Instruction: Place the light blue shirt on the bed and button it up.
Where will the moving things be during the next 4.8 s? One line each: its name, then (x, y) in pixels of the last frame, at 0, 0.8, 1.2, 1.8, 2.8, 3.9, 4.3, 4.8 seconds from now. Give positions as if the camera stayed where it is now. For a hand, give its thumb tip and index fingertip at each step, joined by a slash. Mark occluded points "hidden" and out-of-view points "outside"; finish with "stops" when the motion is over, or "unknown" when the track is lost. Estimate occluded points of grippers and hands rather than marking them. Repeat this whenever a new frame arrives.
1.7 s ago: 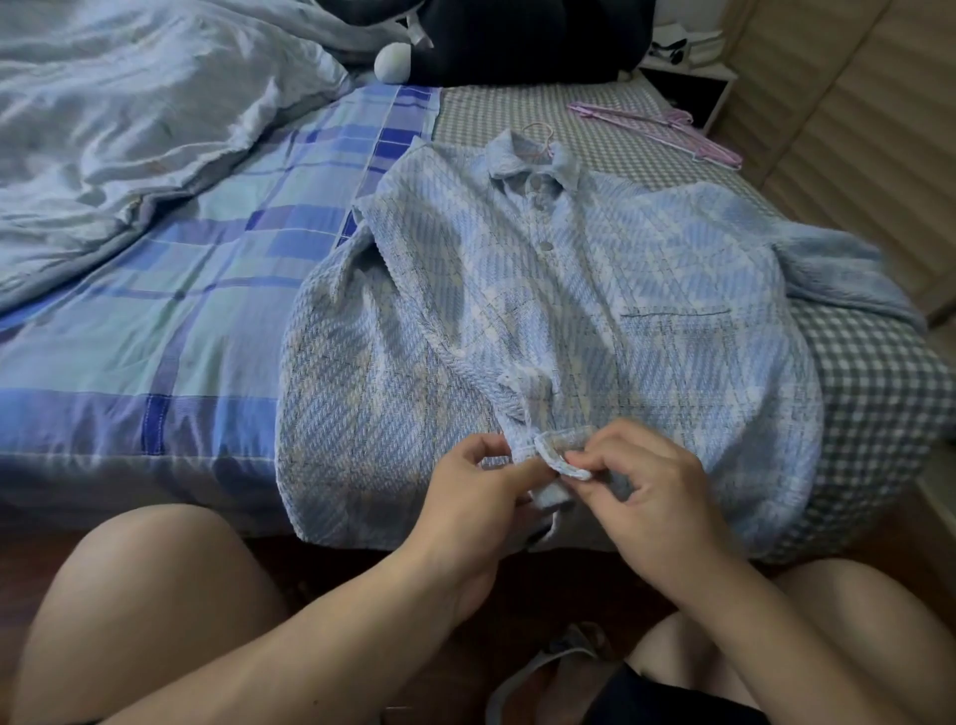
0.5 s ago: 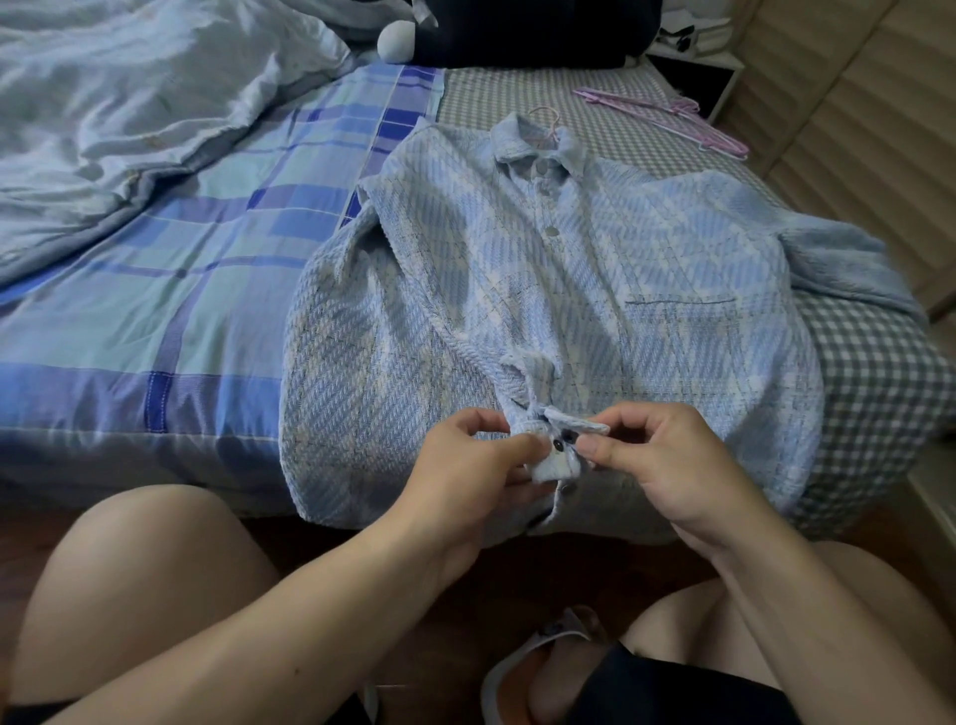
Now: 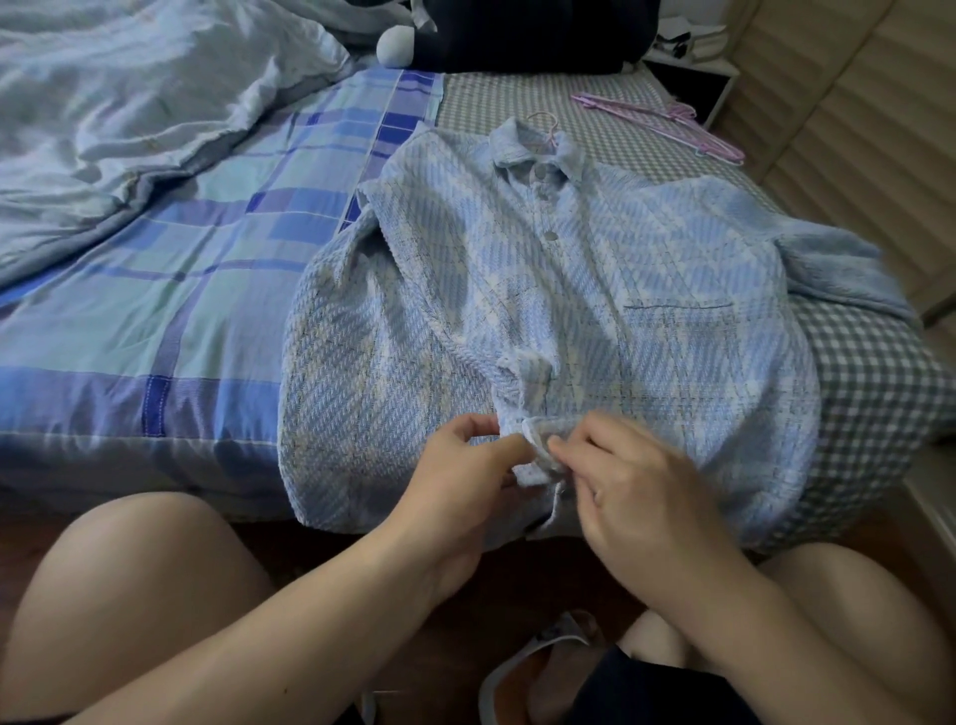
light blue plaid shirt: (569, 323) (573, 320) (610, 318) (594, 291) (573, 326) (560, 312) (555, 313) (544, 310)
left hand: (541, 453)/(525, 427) (549, 441)/(521, 417) (649, 329)/(628, 328) (607, 401)/(607, 300) (437, 413)/(456, 323) (487, 366)/(472, 358) (456, 353)/(435, 371) (420, 349)/(423, 340)
right hand: (579, 460)/(563, 466) (580, 446)/(550, 446) (777, 353)/(763, 334) (920, 255)/(904, 249) (568, 422)/(542, 347) (503, 312)/(492, 338) (559, 246)/(545, 276) (452, 328)/(442, 309)

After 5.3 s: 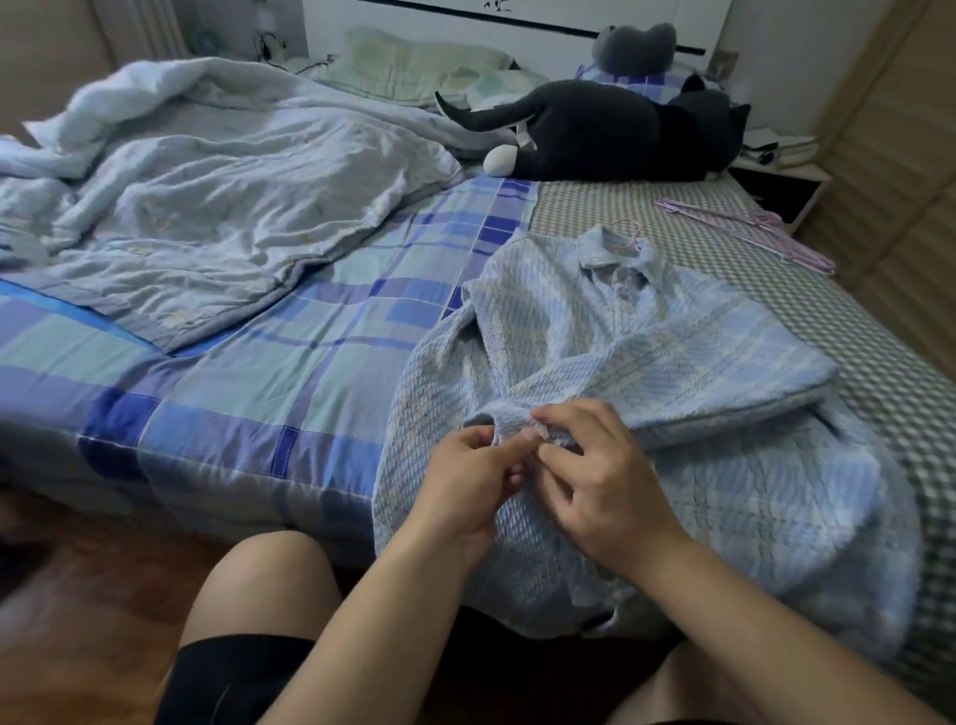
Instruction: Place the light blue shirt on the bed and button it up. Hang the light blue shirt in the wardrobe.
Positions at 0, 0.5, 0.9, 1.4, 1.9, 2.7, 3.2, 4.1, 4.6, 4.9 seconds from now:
light blue plaid shirt: (624, 416) (627, 416) (627, 415) (631, 411) (610, 391) (892, 21) hidden hidden hidden hidden
pale pink hanger: (635, 241) (635, 241) (635, 241) (635, 241) (635, 241) outside hidden hidden hidden hidden
left hand: (539, 434)/(533, 436) (541, 436)/(508, 437) (540, 434)/(517, 441) (510, 329)/(501, 361) (550, 324)/(544, 303) outside unknown
right hand: (543, 446)/(539, 447) (576, 447)/(552, 425) (575, 446)/(547, 418) (671, 352)/(646, 353) (681, 272)/(681, 272) outside unknown

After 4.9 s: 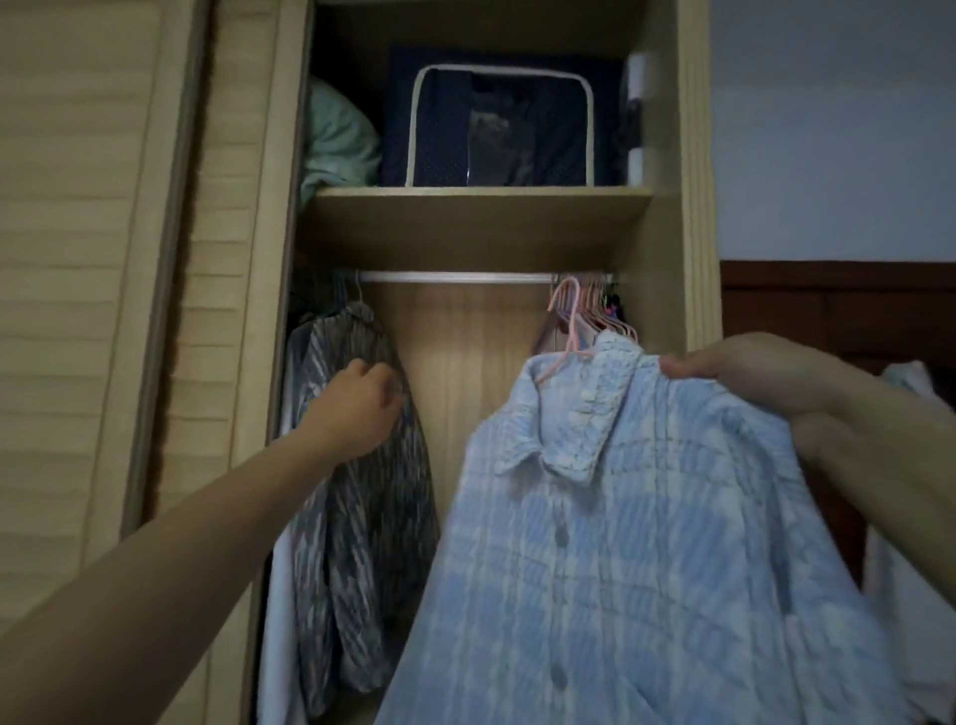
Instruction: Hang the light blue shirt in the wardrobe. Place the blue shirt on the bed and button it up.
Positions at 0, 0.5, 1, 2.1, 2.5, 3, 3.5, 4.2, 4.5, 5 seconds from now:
light blue plaid shirt: (627, 561) (502, 428) (429, 418) (381, 455) (372, 522) hidden hidden hidden hidden hidden
pale pink hanger: (572, 344) (454, 247) (430, 274) (364, 306) (359, 319) hidden hidden hidden hidden hidden
left hand: (400, 395)/(387, 385) (289, 389)/(273, 358) (273, 385)/(247, 336) (274, 390)/(247, 349) (225, 527)/(224, 524) outside unknown
right hand: (651, 372)/(647, 389) (482, 265)/(482, 272) (433, 287)/(437, 304) (332, 357)/(359, 329) (317, 484)/(320, 442) outside unknown

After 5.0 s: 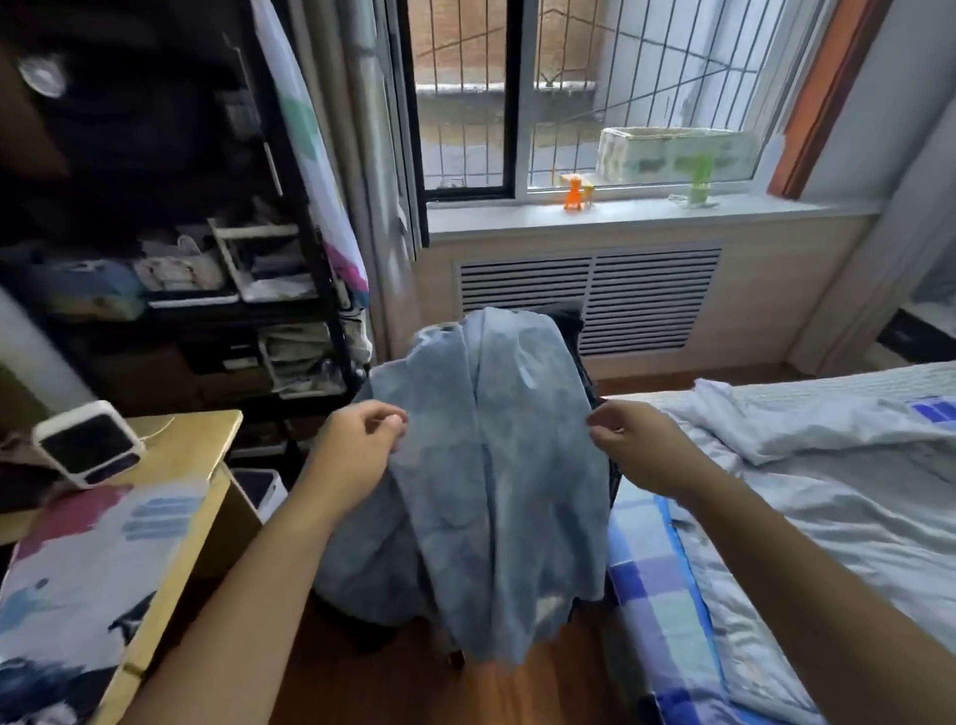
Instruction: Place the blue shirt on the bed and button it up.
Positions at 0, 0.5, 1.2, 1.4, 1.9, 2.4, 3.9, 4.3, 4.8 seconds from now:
blue shirt with white lining: (478, 478) (464, 456) (466, 453) (449, 428) (545, 370) hidden hidden hidden hidden
left hand: (393, 423)/(410, 426) (393, 378)/(377, 395) (414, 318)/(413, 321) (417, 260)/(396, 271) (587, 164)/(526, 168) unknown
right hand: (592, 430)/(583, 429) (481, 334)/(517, 321) (592, 443)/(575, 443) (548, 336)/(557, 294) (706, 209)/(702, 251) unknown

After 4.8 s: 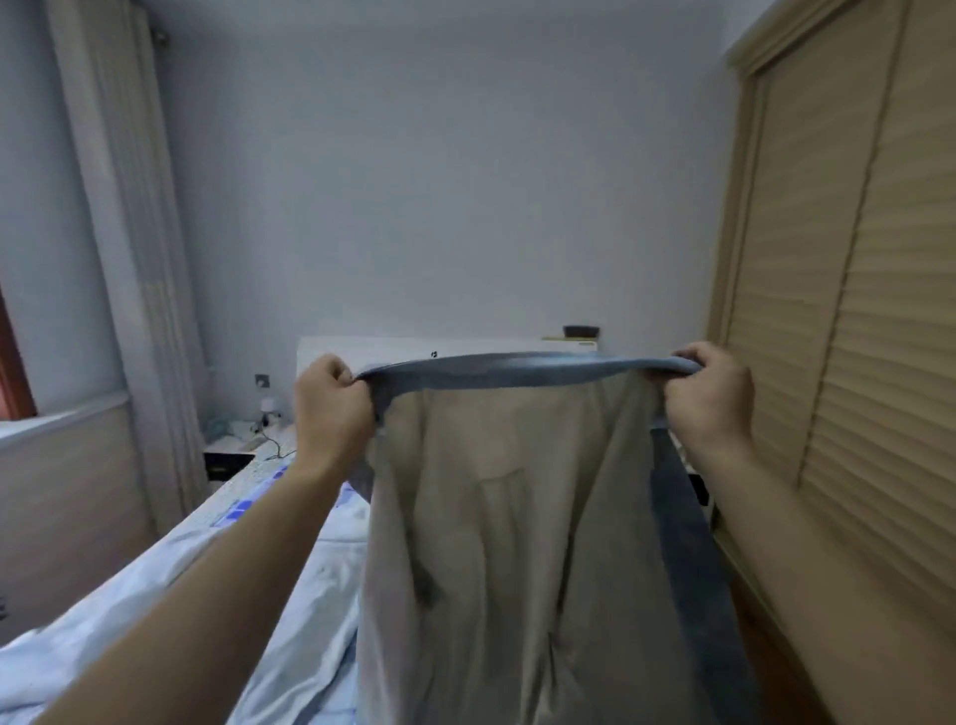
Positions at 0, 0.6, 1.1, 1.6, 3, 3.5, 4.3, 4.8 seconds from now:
blue shirt with white lining: (530, 538) (530, 478) outside outside outside outside outside outside
bright pink hanger: (645, 598) (645, 598) (645, 598) (645, 598) (626, 595) (566, 694) outside (524, 721)
left hand: (358, 393)/(350, 397) (417, 295)/(395, 309) (431, 710)/(416, 706) (482, 612)/(479, 602) outside (444, 649)/(460, 642) outside outside
right hand: (662, 374)/(657, 364) (677, 325)/(671, 324) outside (594, 602)/(596, 590) (657, 621)/(652, 618) outside outside (522, 671)/(532, 702)

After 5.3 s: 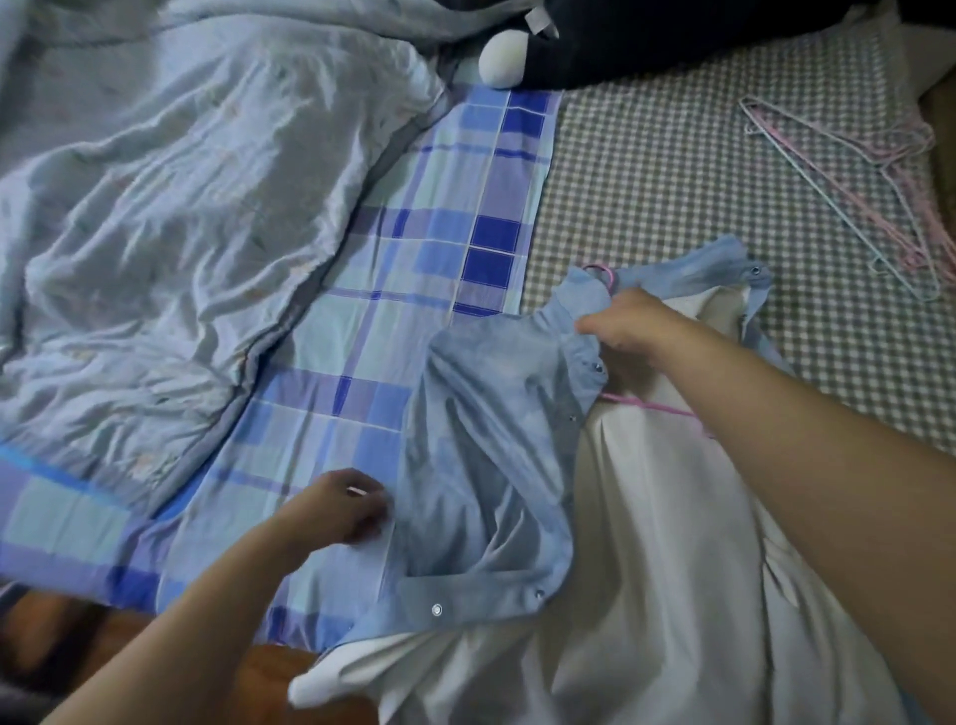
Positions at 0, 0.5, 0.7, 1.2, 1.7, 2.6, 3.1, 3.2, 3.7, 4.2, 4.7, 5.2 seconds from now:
blue shirt with white lining: (627, 508) (619, 516) (617, 522) (564, 483) (568, 468) (534, 416) (520, 470) (517, 495) (556, 490) (555, 488) (592, 489) (606, 464)
bright pink hanger: (627, 381) (619, 390) (657, 407) (639, 394) (660, 394) (579, 280) (581, 294) stops
left hand: (381, 504)/(378, 508) (394, 562)/(392, 580) (354, 508)/(337, 526) (232, 420)/(233, 343) (375, 317)/(366, 276) (411, 403)/(404, 386) (297, 645)/(306, 599) outside/(430, 703) (305, 593)/(294, 602) (501, 531)/(505, 497) (569, 337)/(533, 328) (557, 296)/(542, 298)
right hand: (578, 326)/(596, 327) (584, 353)/(635, 340) (645, 342)/(656, 342) (624, 340)/(641, 330) (630, 288)/(642, 296) (581, 192)/(578, 196) (442, 456)/(469, 454) (413, 487)/(427, 488) (519, 650)/(520, 650) (813, 509)/(803, 508) (776, 430)/(795, 407) (810, 460)/(814, 429)

